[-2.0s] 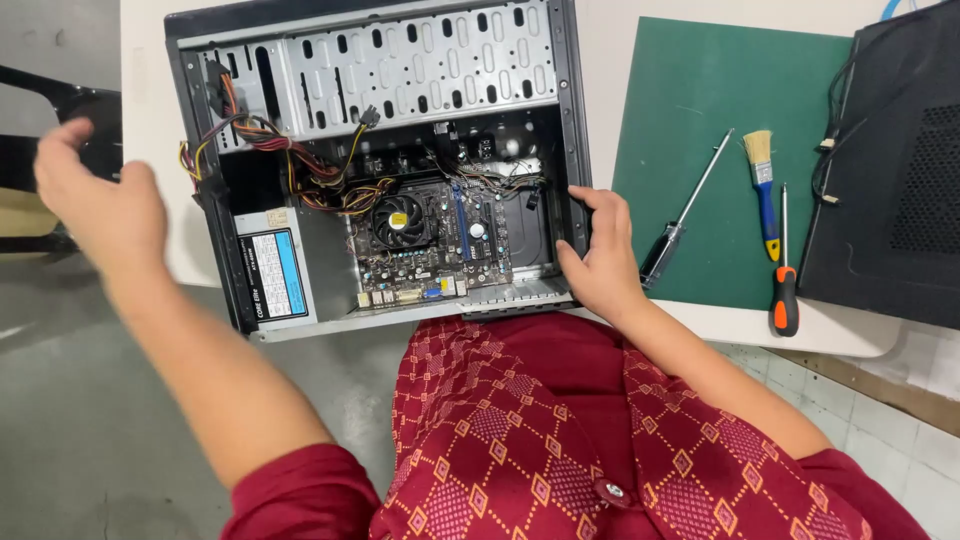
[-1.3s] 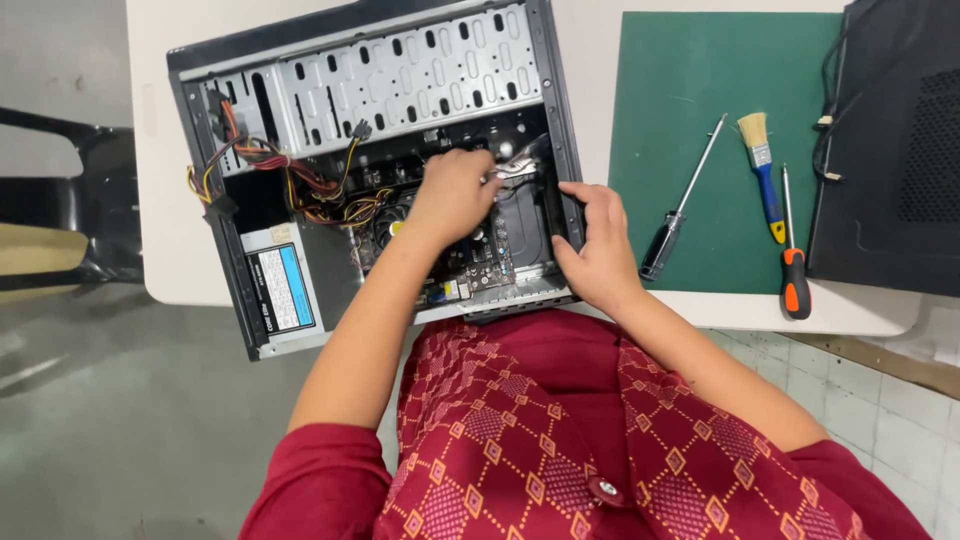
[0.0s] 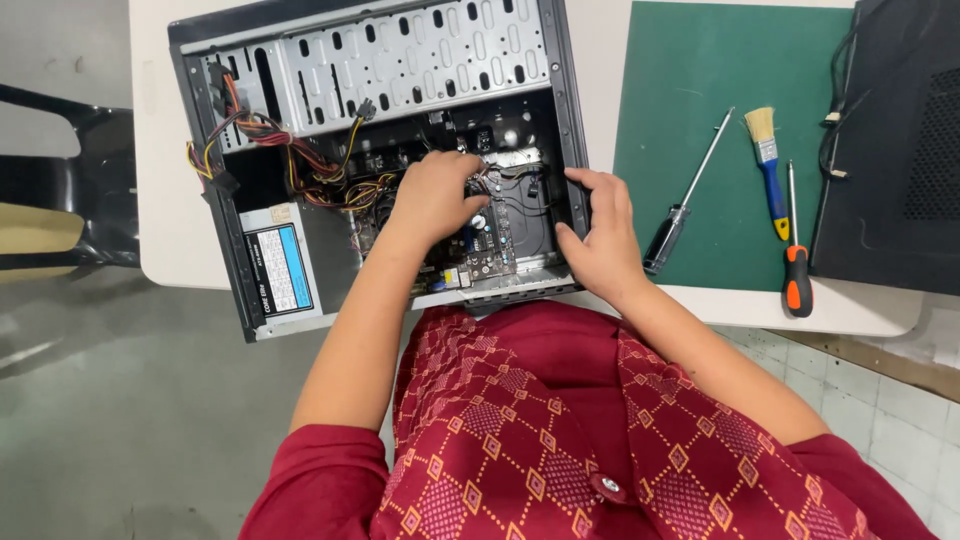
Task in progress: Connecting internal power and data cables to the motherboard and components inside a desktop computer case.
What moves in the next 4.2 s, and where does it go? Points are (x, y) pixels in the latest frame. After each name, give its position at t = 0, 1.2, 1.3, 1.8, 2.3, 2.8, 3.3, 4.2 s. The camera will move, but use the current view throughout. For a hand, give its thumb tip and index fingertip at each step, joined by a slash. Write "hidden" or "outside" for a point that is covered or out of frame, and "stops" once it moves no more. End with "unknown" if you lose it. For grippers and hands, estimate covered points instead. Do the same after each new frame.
multicolored ribbon cable: (495, 170) hidden hidden (475, 152) (468, 172) (480, 185) (420, 143) (490, 173)
thin cable with black connector: (519, 201) (519, 201) (519, 201) (519, 201) (474, 198) (475, 175) (496, 184) (416, 228)
left hand: (482, 201)/(480, 173) (527, 195)/(525, 159) (527, 180)/(529, 165) (478, 143)/(476, 125) (470, 170)/(476, 173) (480, 193)/(479, 181) (428, 147)/(422, 171) (475, 177)/(484, 140)
right hand: (562, 228)/(570, 172) (561, 226)/(569, 172) (563, 224)/(569, 172) (548, 241)/(541, 239) (508, 213)/(497, 202) (486, 204)/(492, 190) (516, 190)/(525, 176) (449, 248)/(457, 248)

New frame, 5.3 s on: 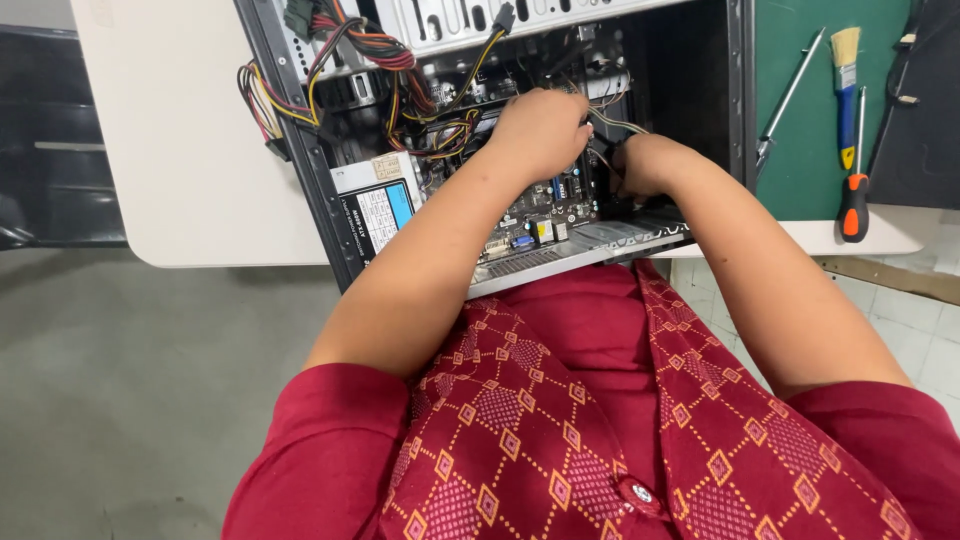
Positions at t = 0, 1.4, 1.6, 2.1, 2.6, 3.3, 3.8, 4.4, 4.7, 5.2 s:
right hand: (626, 197)/(618, 196) (612, 204)/(613, 205) (609, 205)/(613, 205) (605, 206)/(611, 206) (613, 205)/(618, 202) (607, 207)/(614, 206) (611, 208)/(615, 202) (611, 209)/(616, 203) (612, 208)/(617, 204) (623, 179)/(631, 168)

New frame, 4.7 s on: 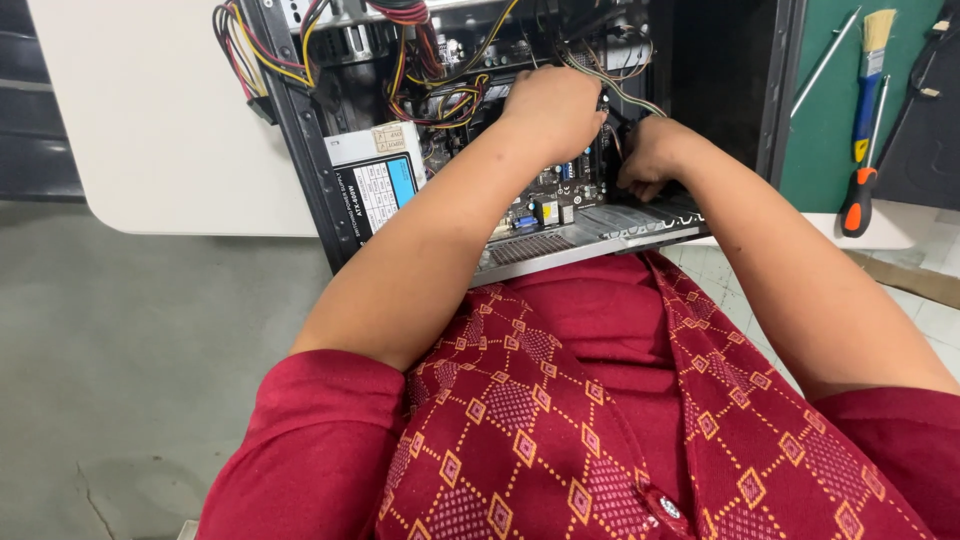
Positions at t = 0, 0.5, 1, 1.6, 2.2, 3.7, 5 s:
thin cable with black connector: (617, 143) (622, 122) (581, 90) (570, 85) (591, 86) (590, 87) (578, 93)
left hand: (602, 113)/(584, 107) (607, 120)/(589, 103) (620, 160)/(637, 158) (630, 180)/(621, 171) (637, 158)/(630, 170) (652, 189)/(628, 171) (632, 182)/(618, 175)
right hand: (619, 189)/(625, 185) (637, 159)/(645, 148) (812, 208)/(815, 221) (817, 199)/(826, 224) stops

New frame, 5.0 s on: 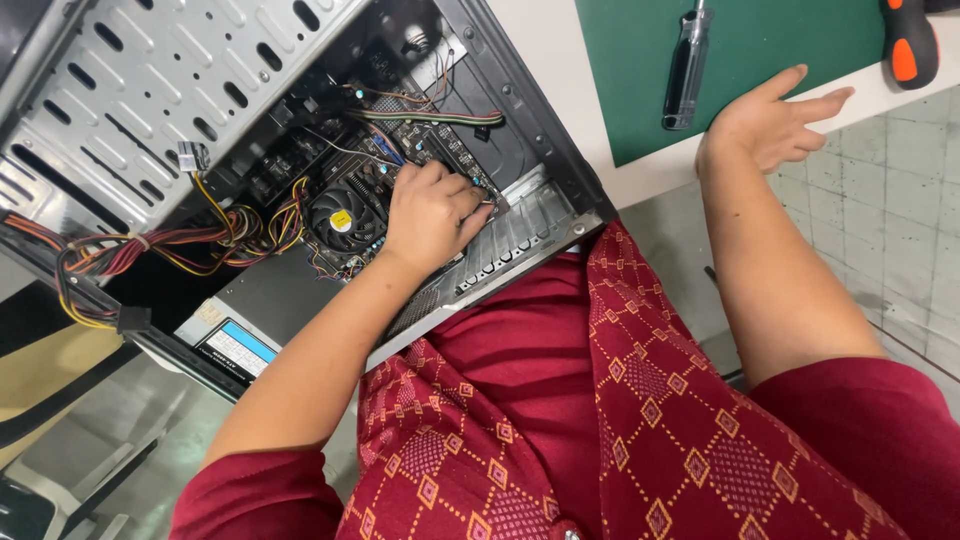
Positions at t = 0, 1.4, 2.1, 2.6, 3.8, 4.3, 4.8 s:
multicolored ribbon cable: (432, 116) (432, 116) (432, 116) (432, 116) (432, 116) (432, 116) (387, 115)
thin cable with black connector: (381, 159) (382, 160) (383, 159) (383, 160) (384, 161) (381, 161) (479, 198)
left hand: (490, 206)/(474, 205) (494, 206)/(481, 201) (492, 206)/(480, 199) (493, 206)/(478, 202) (497, 197)/(481, 208) (492, 195)/(479, 204) (498, 137)/(483, 102)

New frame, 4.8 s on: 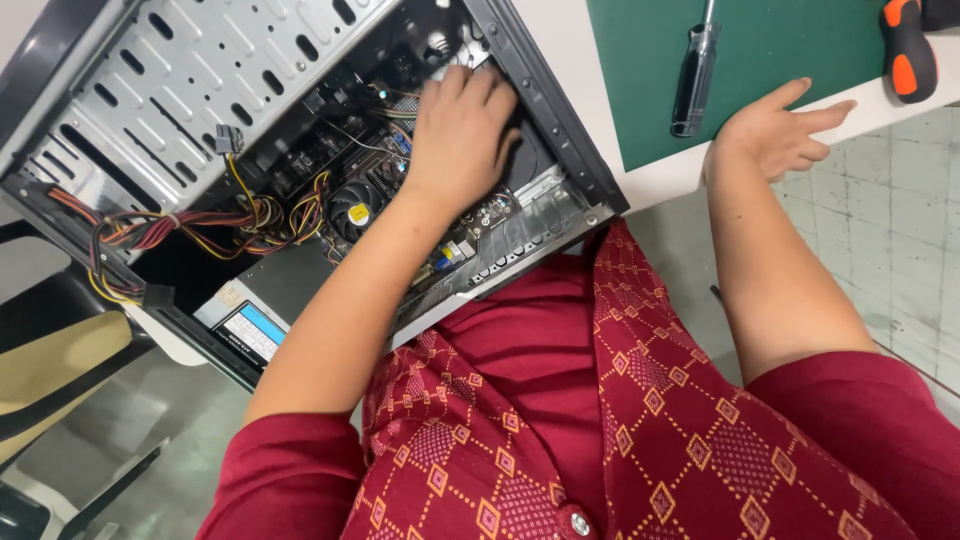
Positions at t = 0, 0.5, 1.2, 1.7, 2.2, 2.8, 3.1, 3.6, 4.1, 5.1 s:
multicolored ribbon cable: (408, 112) (479, 148) (475, 184) (462, 176) (460, 185) (465, 171) (465, 169) (463, 164) (472, 172) (479, 175)
left hand: (514, 133)/(501, 99) (473, 151)/(465, 144) (465, 186)/(457, 193) (475, 187)/(452, 195) (454, 176)/(459, 176) (462, 176)/(472, 177) (475, 178)/(464, 186) (477, 174)/(471, 178) (477, 173)/(466, 179) (487, 171)/(486, 167)

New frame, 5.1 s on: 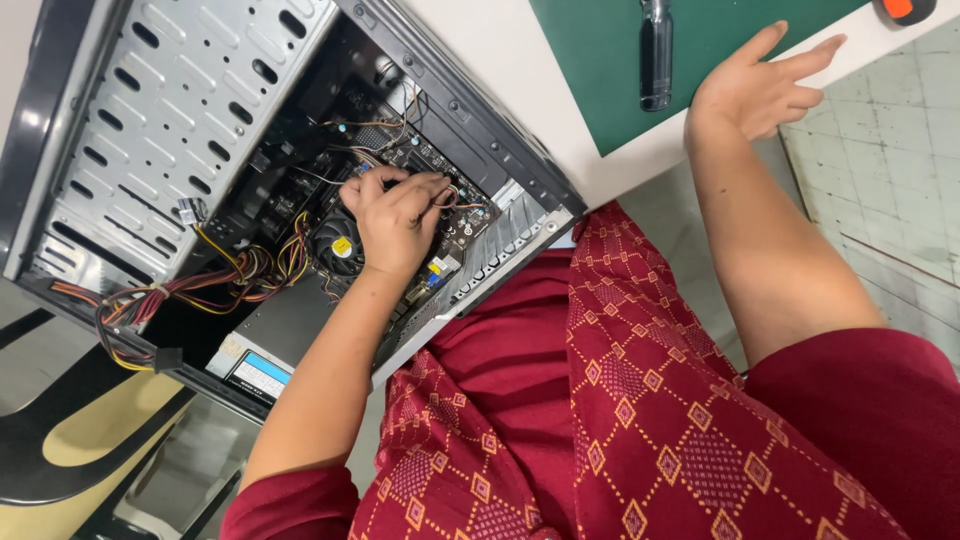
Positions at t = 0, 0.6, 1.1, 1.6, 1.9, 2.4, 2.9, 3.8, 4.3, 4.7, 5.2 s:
multicolored ribbon cable: (447, 189) (448, 188) (450, 187) (451, 187) (447, 186) (448, 189) (448, 188) (453, 183) (438, 172) (403, 146) (403, 146)
left hand: (447, 188)/(446, 184) (447, 183)/(449, 181) (448, 182)/(447, 182) (449, 184)/(450, 186) (446, 182)/(443, 194) (437, 182)/(436, 200) (439, 180)/(444, 192) (441, 187)/(438, 189) (423, 193)/(435, 188) stops
right hand: (792, 27)/(849, 40) (792, 28)/(848, 41) (791, 27)/(848, 42) (790, 29)/(847, 42) (787, 31)/(845, 46) (782, 35)/(844, 48) (780, 38)/(839, 50) (778, 40)/(834, 50) (786, 25)/(847, 42) stops

